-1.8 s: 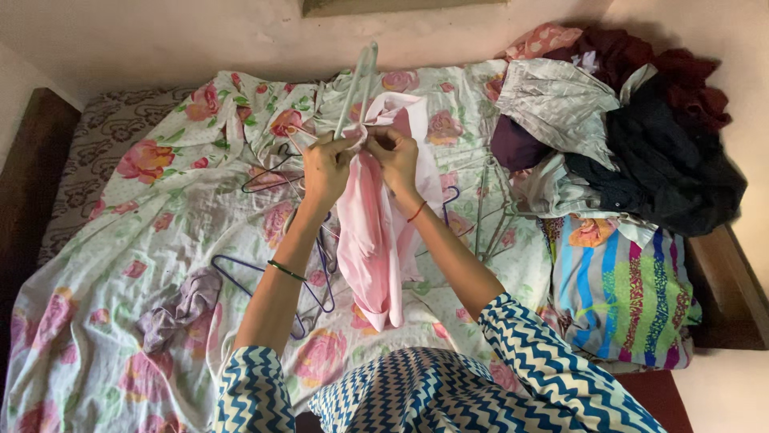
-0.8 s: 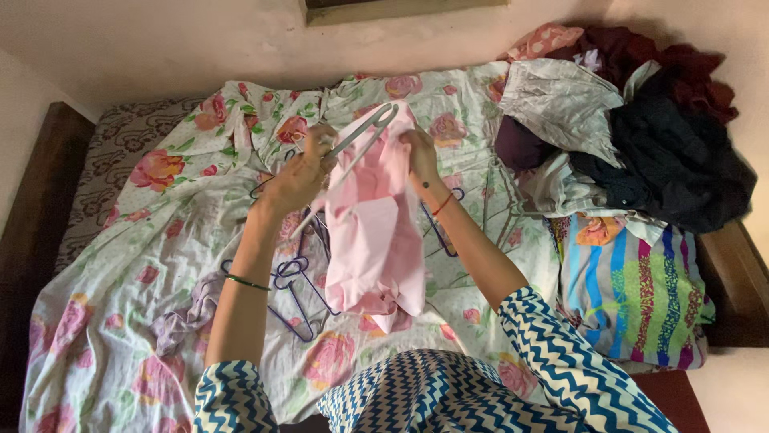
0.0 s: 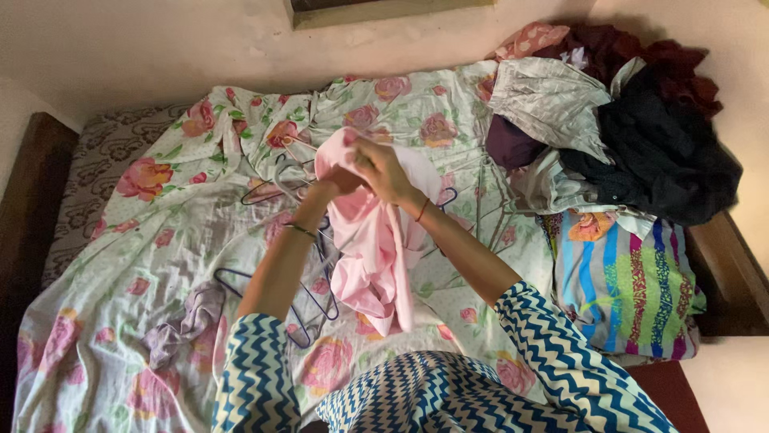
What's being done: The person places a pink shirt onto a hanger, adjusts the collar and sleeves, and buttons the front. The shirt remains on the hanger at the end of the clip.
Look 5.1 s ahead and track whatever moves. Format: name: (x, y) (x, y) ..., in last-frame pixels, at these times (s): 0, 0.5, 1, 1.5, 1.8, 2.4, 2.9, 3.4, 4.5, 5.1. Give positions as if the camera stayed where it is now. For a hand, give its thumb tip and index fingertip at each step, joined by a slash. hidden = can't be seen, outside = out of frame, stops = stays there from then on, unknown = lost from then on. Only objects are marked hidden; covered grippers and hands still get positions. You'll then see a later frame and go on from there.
pink collared shirt: (375, 235) (386, 247) (390, 214) (369, 207) (358, 224) (348, 205) (354, 200) (374, 214) (357, 208) (365, 221)
grey-green plastic hanger: (315, 192) (320, 199) (357, 136) (369, 126) (352, 170) (358, 166) (346, 143) (388, 140) (372, 145) (379, 180)
left hand: (367, 169)/(370, 164) (404, 186)/(404, 176) (356, 173)/(345, 174) (291, 129)/(292, 134) (314, 110)/(323, 115) (329, 112)/(322, 114) (278, 101)/(278, 95) (321, 128)/(321, 111) (303, 161)/(318, 140) (278, 169)/(285, 153)
right hand: (348, 157)/(349, 149) (363, 147)/(365, 147) (392, 78)/(397, 103) (442, 73)/(432, 70) (360, 188)/(354, 168) (375, 193)/(374, 184) (377, 148)/(353, 127) (351, 166)/(357, 166) (455, 65)/(442, 63) (393, 161)/(385, 151)

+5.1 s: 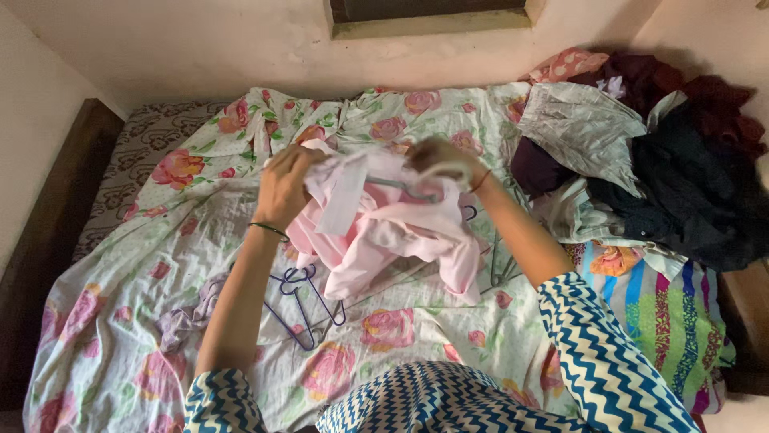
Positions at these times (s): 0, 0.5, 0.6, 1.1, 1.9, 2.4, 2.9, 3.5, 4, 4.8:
pink collared shirt: (384, 229) (374, 202) (375, 203) (379, 201) (378, 196) (383, 212) (365, 196) (409, 205) (388, 208) (402, 199)
grey-green plastic hanger: (402, 189) (379, 144) (380, 131) (405, 112) (419, 119) (403, 118) (433, 83) (433, 105) (425, 118) (419, 94)
left hand: (306, 170)/(315, 155) (281, 170)/(284, 148) (275, 165)/(280, 143) (297, 153)/(294, 138) (311, 168)/(302, 156) (318, 159)/(296, 122) (217, 109)/(220, 121) (306, 129)/(308, 120) (318, 108)/(311, 102) (342, 130)/(342, 97)
right hand: (417, 172)/(410, 161) (440, 101)/(440, 82) (433, 112)/(433, 74) (435, 42)/(424, 51) (437, 34)/(429, 44) (411, 29)/(412, 33) outside (447, 12)/(445, 13) (445, 36)/(444, 29) outside/(445, 19)

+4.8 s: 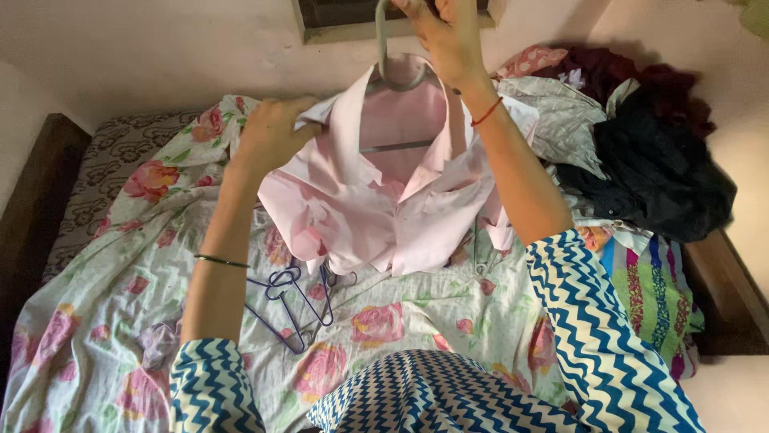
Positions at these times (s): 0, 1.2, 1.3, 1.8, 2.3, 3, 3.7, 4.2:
pink collared shirt: (384, 192) (347, 139) (345, 139) (337, 150) (342, 152) (353, 196) (350, 206) (355, 241)
grey-green plastic hanger: (394, 90) (365, 66) (360, 62) (352, 75) (324, 17) (357, 118) (318, 127) (327, 193)
left hand: (321, 129)/(319, 97) (255, 46)/(255, 17) (248, 41)/(247, 10) (248, 45)/(235, 27) (248, 68)/(245, 51) (321, 161)/(288, 121) (285, 168)/(279, 153) (303, 214)/(291, 211)
right hand: outside/(413, 17) (384, 102)/(408, 95) (388, 100)/(393, 91) (351, 116)/(361, 93) (374, 128)/(375, 117) (367, 172)/(364, 161) (362, 169)/(377, 172) (361, 205)/(369, 200)

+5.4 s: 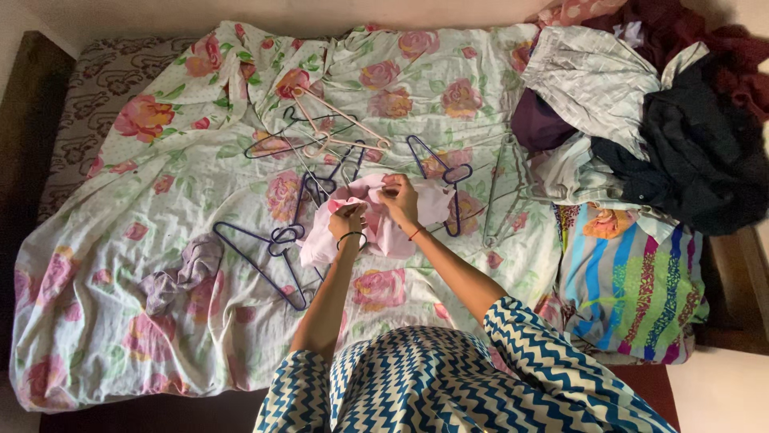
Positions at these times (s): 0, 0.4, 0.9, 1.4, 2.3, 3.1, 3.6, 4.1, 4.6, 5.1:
pink collared shirt: (375, 223) (375, 226) (375, 224) (375, 227) (382, 223) (382, 222) (382, 222) (386, 229) (398, 219) (395, 218)
grey-green plastic hanger: (351, 180) (351, 184) (350, 182) (350, 182) (356, 180) (352, 175) (353, 174) (359, 188) (400, 177) (385, 177)
left hand: (363, 204)/(360, 203) (366, 204)/(367, 201) (365, 203)/(364, 200) (367, 201)/(364, 200) (374, 198)/(372, 200) (366, 198)/(370, 197) (369, 195)/(371, 198) (386, 197)/(383, 197) (404, 203)/(410, 202) (403, 206)/(399, 205)
right hand: (377, 192)/(385, 181) (370, 201)/(379, 186) (370, 200)/(379, 186) (374, 199)/(379, 184) (378, 201)/(385, 185) (377, 206)/(378, 198) (378, 207)/(378, 199) (384, 209)/(384, 205) (405, 210)/(402, 202) (404, 211)/(404, 203)

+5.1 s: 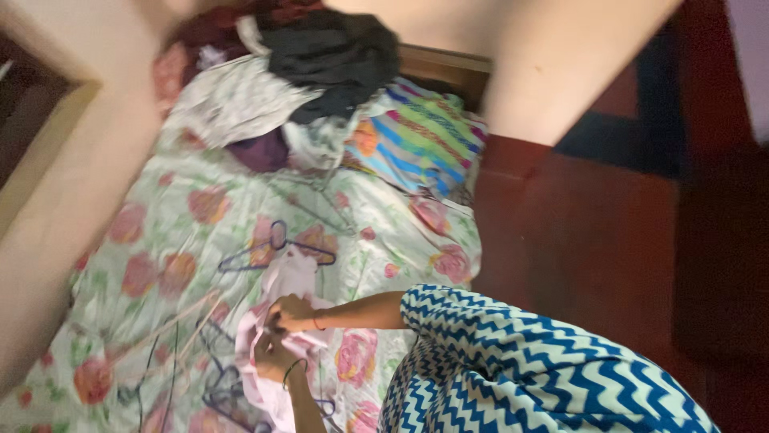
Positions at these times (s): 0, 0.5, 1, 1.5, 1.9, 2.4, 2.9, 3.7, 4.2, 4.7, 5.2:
pink collared shirt: (279, 337) (278, 346) (282, 357) (282, 358) (283, 359) (285, 356) (286, 358) (285, 358) (277, 368) (234, 389) (189, 381)
grey-green plastic hanger: (231, 333) (223, 349) (215, 365) (220, 367) (218, 368) (223, 367) (224, 369) (231, 369) (247, 365) (165, 395) (88, 331)
left hand: (270, 325)/(268, 327) (267, 335)/(263, 339) (259, 347)/(254, 350) (259, 352)/(254, 349) (253, 352)/(257, 346) (267, 351)/(262, 352) (260, 353)/(262, 351) (274, 350)/(276, 355) (293, 350)/(292, 351) (239, 399)/(228, 412) outside
right hand: (275, 325)/(268, 321) (275, 330)/(263, 332) (267, 344)/(255, 341) (279, 340)/(263, 349) (270, 349)/(262, 347) (273, 350)/(264, 349) (272, 357)/(264, 354) (278, 356)/(267, 353) (234, 361)/(216, 355) (136, 387)/(134, 387) (23, 297)/outside

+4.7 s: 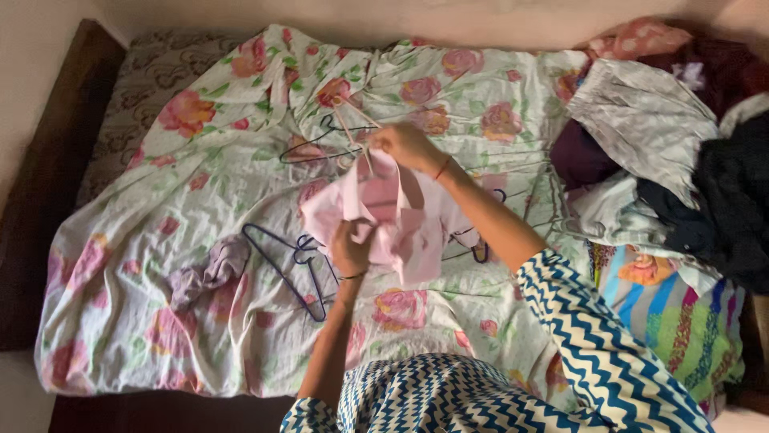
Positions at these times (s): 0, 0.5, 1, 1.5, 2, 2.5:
pink collared shirt: (384, 223) (414, 204) (438, 215) (425, 251) (417, 222) (389, 131)
grey-green plastic hanger: (373, 171) (453, 119) (500, 125) (432, 147) (423, 108) outside
left hand: (377, 229)/(366, 224) (357, 178)/(344, 149) (349, 172)/(337, 140) (414, 116)/(413, 115) (408, 82)/(410, 76) outside
right hand: (377, 148)/(375, 146) (480, 63)/(464, 54) (550, 27)/(539, 18) (448, 136)/(475, 72) (479, 131)/(486, 96) (564, 91)/(609, 69)

